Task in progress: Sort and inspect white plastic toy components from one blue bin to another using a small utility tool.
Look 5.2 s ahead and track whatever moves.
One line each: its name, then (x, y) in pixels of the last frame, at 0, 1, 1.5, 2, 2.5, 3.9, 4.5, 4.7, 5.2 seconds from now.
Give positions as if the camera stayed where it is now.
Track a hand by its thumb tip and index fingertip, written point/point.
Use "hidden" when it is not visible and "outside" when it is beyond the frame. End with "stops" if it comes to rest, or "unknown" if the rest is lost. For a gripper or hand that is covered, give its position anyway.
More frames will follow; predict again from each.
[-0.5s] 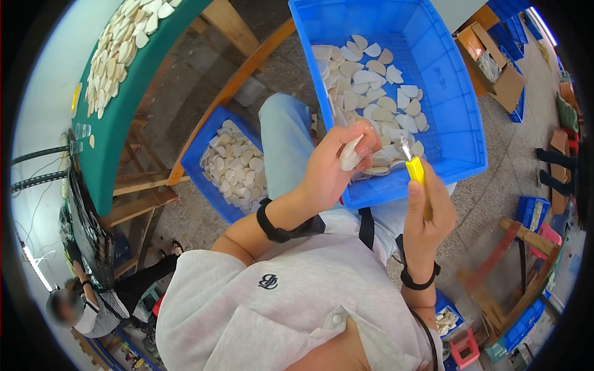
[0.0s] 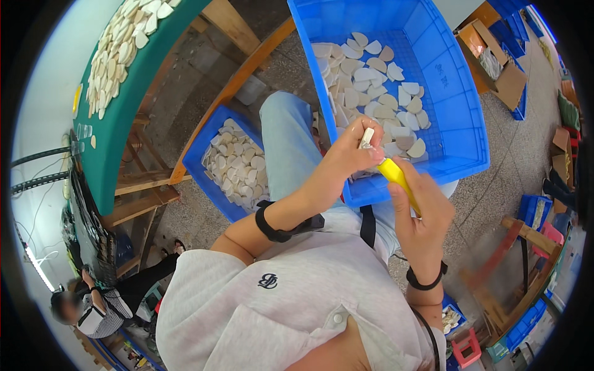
yellow utility knife: (395, 175) (416, 161) (393, 171) (393, 171) (428, 149) (415, 147) (412, 143) (420, 138) (426, 142)
white half-round plastic piece: (366, 141) (353, 155) (359, 144) (356, 150) (349, 150) (289, 128) hidden hidden hidden
left hand: (376, 142)/(373, 147) (364, 135)/(363, 152) (375, 141)/(370, 148) (379, 153)/(366, 154) (344, 110)/(355, 147) (274, 118)/(286, 111) (171, 26)/(181, 21) (279, 38)/(290, 39) (421, 86)/(416, 78)
right hand: (389, 186)/(401, 160) (413, 171)/(423, 150) (390, 184)/(400, 160) (390, 184)/(400, 160) (426, 159)/(431, 147) (416, 151)/(419, 144) (412, 149)/(417, 142) (420, 144)/(424, 136) (425, 148)/(431, 140)

